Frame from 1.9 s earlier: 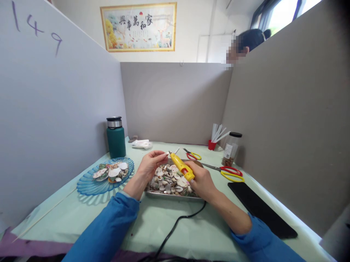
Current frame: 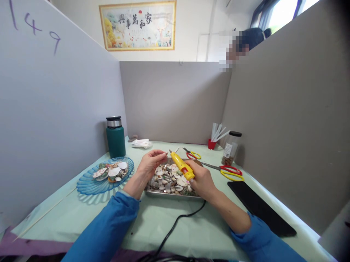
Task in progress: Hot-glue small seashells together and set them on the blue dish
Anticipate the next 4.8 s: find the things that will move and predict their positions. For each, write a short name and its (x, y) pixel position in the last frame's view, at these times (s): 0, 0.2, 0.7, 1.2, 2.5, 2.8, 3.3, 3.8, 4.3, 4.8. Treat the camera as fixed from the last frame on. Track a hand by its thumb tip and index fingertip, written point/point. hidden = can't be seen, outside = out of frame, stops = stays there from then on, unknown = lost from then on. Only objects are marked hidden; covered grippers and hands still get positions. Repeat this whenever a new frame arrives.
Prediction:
yellow hot glue gun: (183, 166) (182, 167) (182, 167) (182, 174) (181, 181) stops
small white and brown seashell: (166, 154) (167, 153) (167, 153) (165, 154) (181, 164) stops
small brownish seashell: hidden hidden hidden hidden hidden hidden (165, 167) (174, 160) (179, 163) (179, 164)
left hand: (167, 155)/(163, 153) (167, 155)/(163, 153) (167, 155)/(163, 153) (166, 154)/(162, 153) (162, 169)/(166, 170) (160, 172)/(166, 172) (162, 171)/(165, 171) (174, 163)/(174, 161) (179, 164)/(179, 163) (180, 165)/(180, 164)
right hand: (190, 174)/(182, 165) (189, 176)/(182, 166) (190, 176)/(182, 166) (186, 181)/(183, 171) (183, 164)/(183, 165) (183, 165)/(182, 166) stops

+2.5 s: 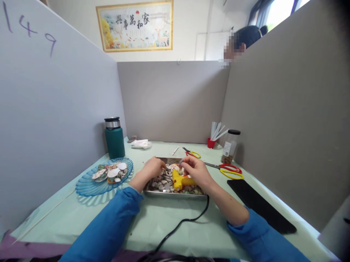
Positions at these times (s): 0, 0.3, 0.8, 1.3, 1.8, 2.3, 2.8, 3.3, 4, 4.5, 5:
small brownish seashell: hidden hidden (164, 167) (173, 160) (178, 162) (178, 163) (179, 163) (180, 163) (179, 163) (181, 164) hidden
left hand: (161, 169)/(166, 170) (160, 172)/(166, 172) (162, 171)/(164, 171) (173, 162)/(173, 161) (178, 164)/(178, 162) (179, 165)/(179, 163) (179, 164)/(180, 162) (180, 164)/(181, 162) (179, 163)/(180, 162) (181, 165)/(181, 165) (182, 165)/(184, 163)

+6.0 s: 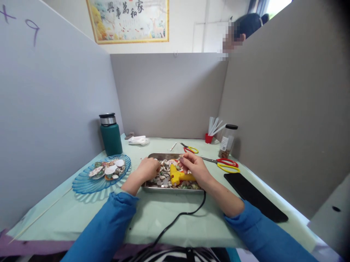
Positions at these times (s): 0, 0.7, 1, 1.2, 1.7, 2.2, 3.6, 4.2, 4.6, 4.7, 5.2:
left hand: (156, 171)/(158, 173) (171, 161)/(172, 159) (173, 160)/(173, 157) (174, 160)/(172, 158) (178, 161)/(176, 160) (177, 160)/(176, 158) (179, 162)/(179, 156) (178, 160)/(179, 156) (177, 159)/(178, 158) stops

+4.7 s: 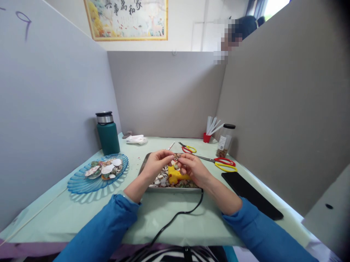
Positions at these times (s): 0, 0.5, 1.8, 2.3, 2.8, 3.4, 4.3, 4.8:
right hand: (179, 158)/(180, 162) (178, 158)/(179, 162) (178, 156)/(180, 160) (178, 156)/(180, 160) (179, 156)/(180, 160) (177, 156)/(177, 160) (177, 156)/(176, 153) (177, 158)/(175, 156)

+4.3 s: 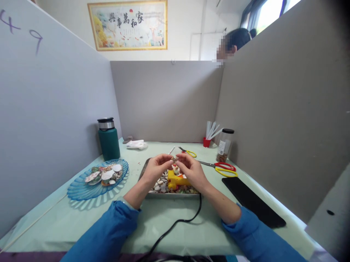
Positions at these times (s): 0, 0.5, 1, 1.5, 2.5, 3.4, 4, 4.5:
right hand: (177, 162)/(176, 158) (177, 164)/(175, 161) (177, 163)/(175, 160) (177, 164)/(175, 161) (178, 164)/(177, 161) (179, 162)/(179, 162) (179, 163)/(179, 164) (178, 165)/(177, 165)

